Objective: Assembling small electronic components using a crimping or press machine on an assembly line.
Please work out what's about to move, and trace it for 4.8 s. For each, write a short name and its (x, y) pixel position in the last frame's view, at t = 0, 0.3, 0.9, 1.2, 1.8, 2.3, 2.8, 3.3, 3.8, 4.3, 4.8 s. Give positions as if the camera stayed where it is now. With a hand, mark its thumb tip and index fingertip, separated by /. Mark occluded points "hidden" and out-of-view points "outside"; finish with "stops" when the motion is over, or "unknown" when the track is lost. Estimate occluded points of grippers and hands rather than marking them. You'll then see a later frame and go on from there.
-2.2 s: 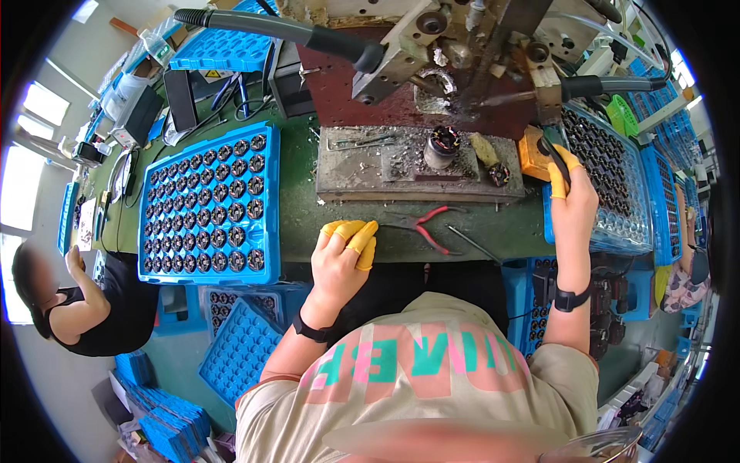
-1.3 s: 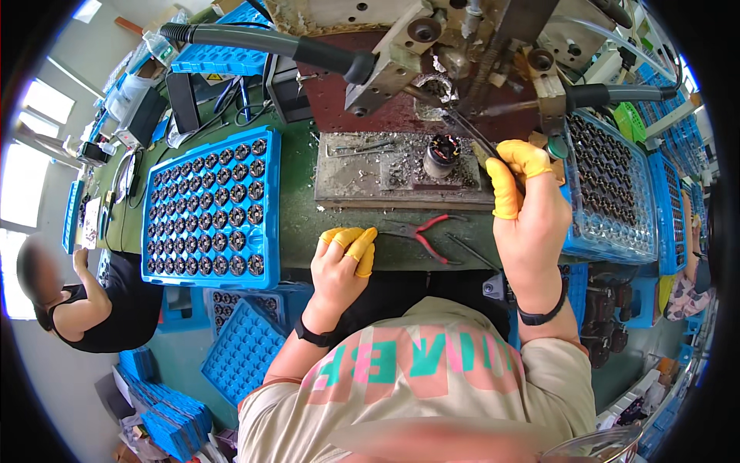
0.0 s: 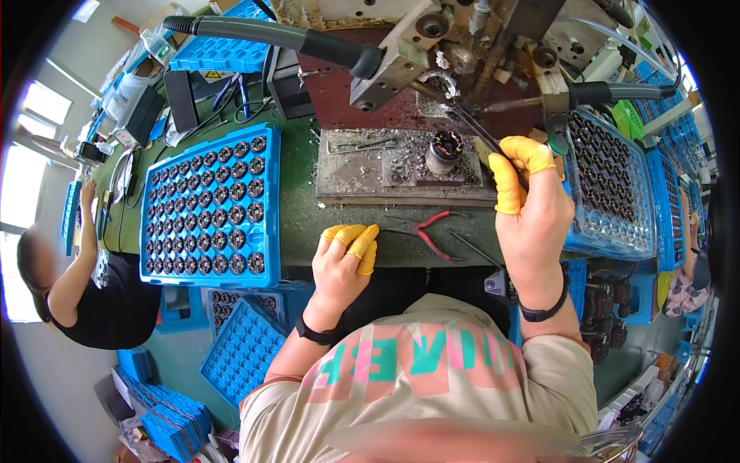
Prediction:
metal tweezers: (482, 133) (480, 132) (558, 154) (555, 150) (548, 160) (524, 192) (498, 223) stops
round black component: (256, 263) (256, 263) (256, 263) (256, 263) (256, 263) (256, 263) (253, 266) (246, 232) (259, 224) (267, 225) (268, 226)
right hand: (490, 160)/(509, 149) (488, 158)/(509, 152) (560, 170)/(569, 164) (553, 165)/(562, 157) (549, 174)/(561, 166) (519, 222)/(527, 213) (516, 221)/(516, 212) (516, 223)/(516, 216) (516, 224)/(516, 217) (522, 223)/(519, 215) (477, 183)/(489, 157)

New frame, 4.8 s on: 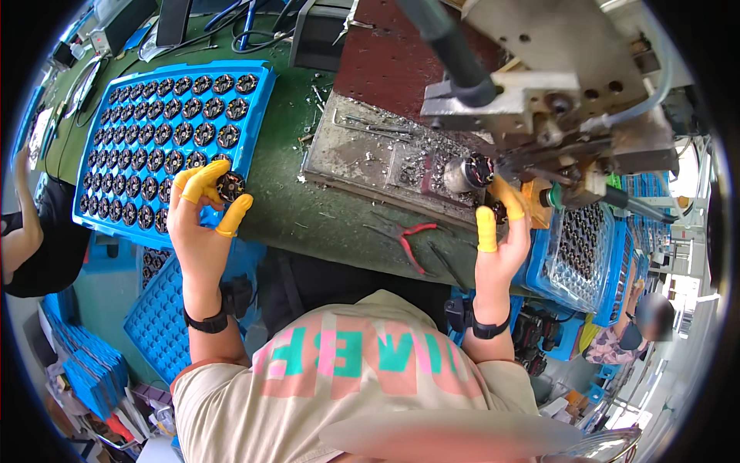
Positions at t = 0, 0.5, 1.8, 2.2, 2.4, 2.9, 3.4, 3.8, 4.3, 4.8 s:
round black component: (479, 170) (503, 191) (552, 226) (543, 218) (543, 217) (591, 283) (576, 280) stops
round black component: (230, 185) (229, 184) (467, 162) stops
left hand: (251, 201)/(226, 166) (247, 198)/(225, 165) (463, 192)/(464, 142) (213, 179)/(204, 154) (168, 204)/(159, 182) (163, 205)/(155, 184) (170, 212)/(159, 187) (182, 213)/(168, 182) (190, 214)/(176, 190) (194, 215)/(182, 186)
right hand: (478, 208)/(497, 187) (478, 208)/(508, 176) (518, 223)/(547, 213) (518, 211)/(546, 204) (520, 213)/(548, 206) (575, 275)/(589, 271) (573, 285)/(579, 270) (584, 280)/(585, 273) (504, 263)/(508, 260) (486, 254)/(491, 253)

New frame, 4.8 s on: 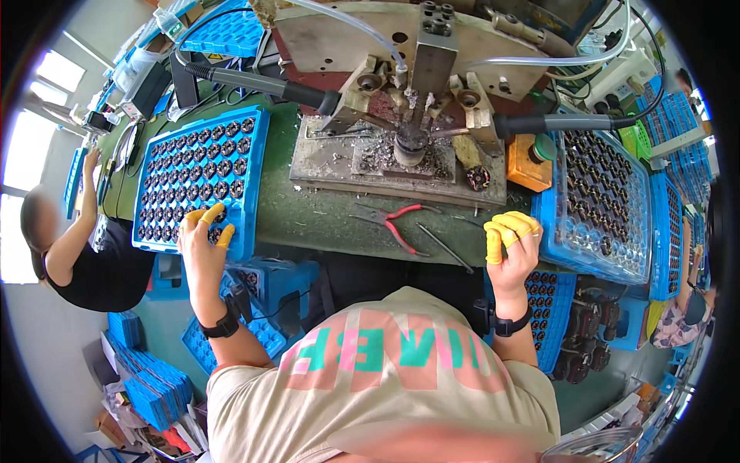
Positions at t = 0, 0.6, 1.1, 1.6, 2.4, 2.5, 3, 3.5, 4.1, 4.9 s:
round black component: (410, 137) (410, 137) (470, 163) (559, 295) (554, 306) (548, 297) (529, 269) (494, 230) (478, 203) (470, 195)
round black component: (217, 213) (216, 213) (213, 191) (359, 125) (379, 122) (381, 121) (394, 120) (412, 129) (407, 128) (414, 135)
left hand: (229, 232)/(217, 210) (224, 222)/(210, 204) (224, 199)/(207, 180) (382, 118)/(373, 90) (390, 125)/(379, 99) (383, 128)/(378, 101) (392, 128)/(373, 104) (395, 138)/(397, 109) (397, 129)/(392, 113) (348, 136)/(342, 101)
right hand: (486, 228)/(493, 226) (462, 191)/(474, 170) (461, 181)/(486, 149) (535, 296)/(570, 291) (526, 303)/(560, 299) (521, 298)/(555, 292) (500, 275)/(532, 261) (462, 240)/(496, 225) (455, 214)/(481, 188) (450, 207)/(475, 185)

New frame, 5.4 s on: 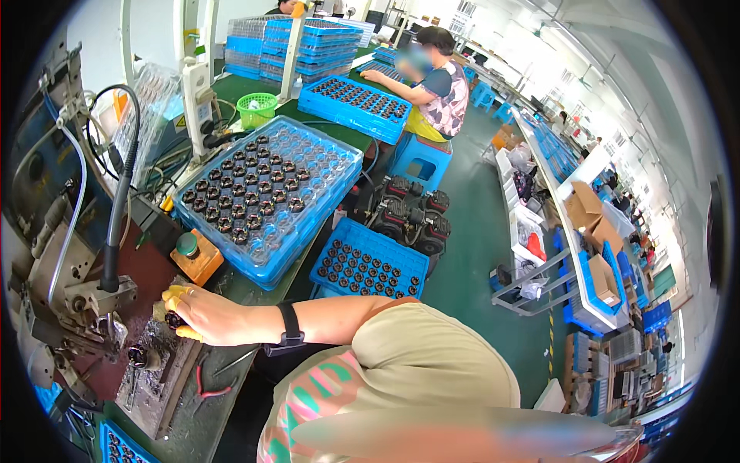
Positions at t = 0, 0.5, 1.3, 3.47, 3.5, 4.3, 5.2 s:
round black component: (175, 318) (181, 308) (197, 270) (255, 252) stops
round black component: (187, 319) (187, 319) (187, 319) (187, 319) (187, 319) (198, 317) (205, 319)
right hand: (181, 335)/(173, 308) (189, 321)/(177, 294) (200, 283)/(192, 254) (234, 306)/(223, 299) (229, 311)/(218, 303) (209, 329)/(192, 303) (217, 328)/(200, 301)

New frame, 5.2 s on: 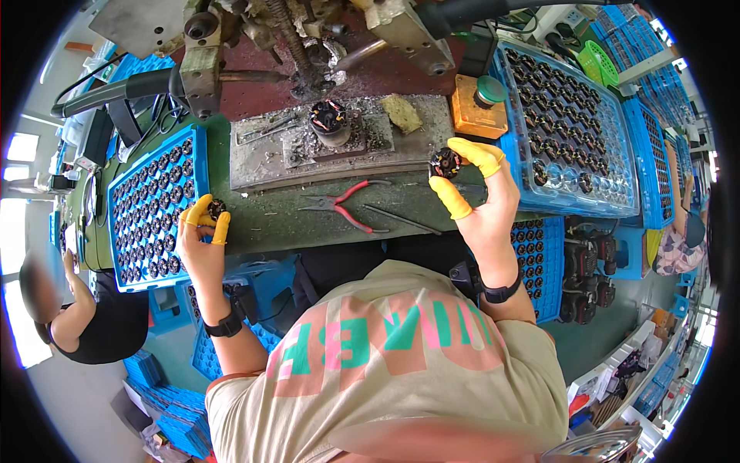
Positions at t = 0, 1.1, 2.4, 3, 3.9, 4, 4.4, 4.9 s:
round black component: (328, 116) (328, 116) (406, 139) (429, 134) (460, 128) (475, 119) (478, 116) (483, 159)
round black component: (444, 163) (555, 175) stops
round black component: (215, 210) (216, 208) (272, 159) (327, 117) stops
left hand: (224, 217)/(208, 198) (224, 216)/(208, 196) (299, 172)/(274, 136) (354, 134)/(319, 101) (350, 140)/(320, 102) (343, 147)/(316, 103) (228, 200)/(212, 179) (177, 248)/(166, 238)
right hand: (435, 179)/(455, 144) (565, 187)/(563, 169) (404, 159)/(420, 120) unknown

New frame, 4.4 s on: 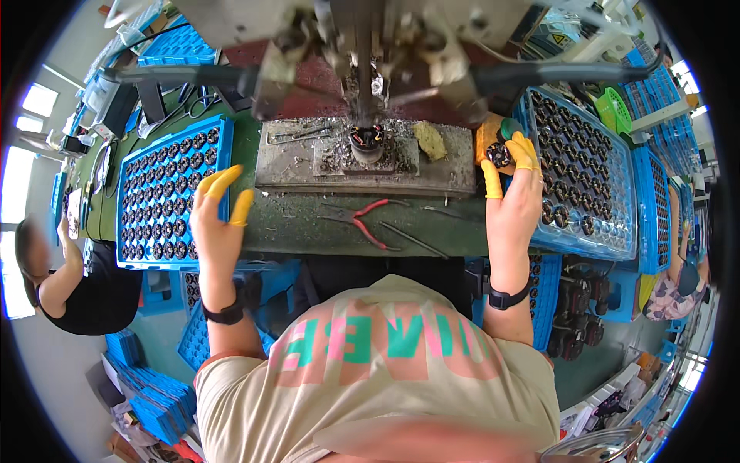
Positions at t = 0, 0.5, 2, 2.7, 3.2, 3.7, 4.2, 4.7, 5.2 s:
round black component: (499, 154) (493, 185) (516, 338) hidden hidden hidden hidden hidden hidden
round black component: (367, 137) (367, 137) (367, 137) (367, 137) (367, 137) (365, 135) (422, 158) (465, 166) (498, 160)
round black component: (179, 228) hidden hidden (165, 216) (178, 232) (235, 191) (349, 135) (358, 137) (356, 144)
left hand: (249, 196)/(237, 172) (185, 234)/(176, 222) (168, 214)/(158, 206) (175, 224)/(159, 211) (197, 240)/(178, 218) (271, 203)/(250, 168) (380, 156)/(362, 117) (391, 153)/(366, 123) (388, 152)/(377, 122)
right hand: (485, 165)/(512, 146) (483, 214)/(507, 172) (516, 339)/(525, 339) (477, 290)/(476, 271) (400, 175)/(414, 134) (371, 153)/(393, 125) (418, 187)/(435, 134) (454, 185)/(479, 152) (488, 168)/(514, 148)

